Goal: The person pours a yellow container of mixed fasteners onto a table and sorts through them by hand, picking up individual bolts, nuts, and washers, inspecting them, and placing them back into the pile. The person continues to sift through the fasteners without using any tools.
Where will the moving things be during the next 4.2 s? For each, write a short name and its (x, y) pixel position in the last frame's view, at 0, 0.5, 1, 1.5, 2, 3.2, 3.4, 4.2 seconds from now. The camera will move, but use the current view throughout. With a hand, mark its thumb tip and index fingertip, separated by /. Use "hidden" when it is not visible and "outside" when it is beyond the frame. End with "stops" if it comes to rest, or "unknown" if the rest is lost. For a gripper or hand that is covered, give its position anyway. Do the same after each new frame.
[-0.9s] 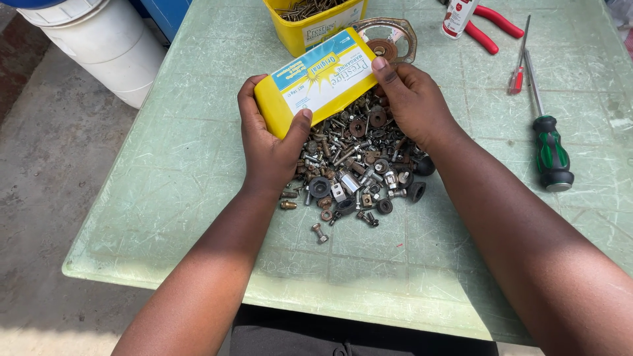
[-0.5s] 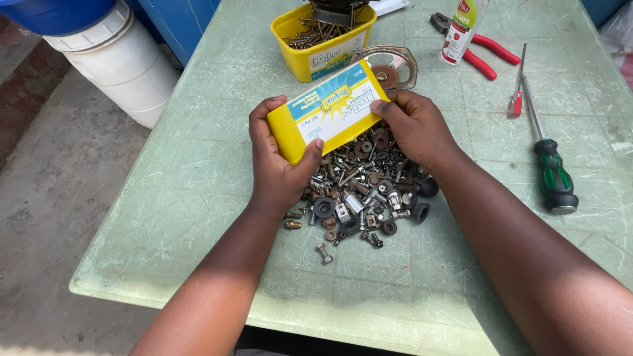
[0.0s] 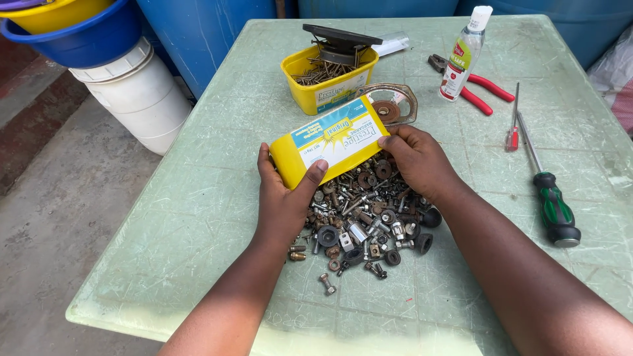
yellow margarine tub: (329, 140) (332, 142) (333, 145) (332, 142) (332, 141) (325, 136) (319, 134) (310, 121)
left hand: (329, 168)/(266, 151) (332, 168)/(269, 149) (337, 177)/(269, 150) (336, 173)/(269, 143) (336, 171)/(269, 142) (326, 165)/(260, 132) (320, 160)/(258, 134) (302, 142)/(250, 139)
right hand: (384, 143)/(376, 138) (385, 145)/(375, 140) (385, 146)/(373, 140) (386, 147)/(373, 139) (384, 146)/(372, 139) (385, 147)/(377, 127) (380, 148)/(374, 124) (382, 117)/(371, 113)

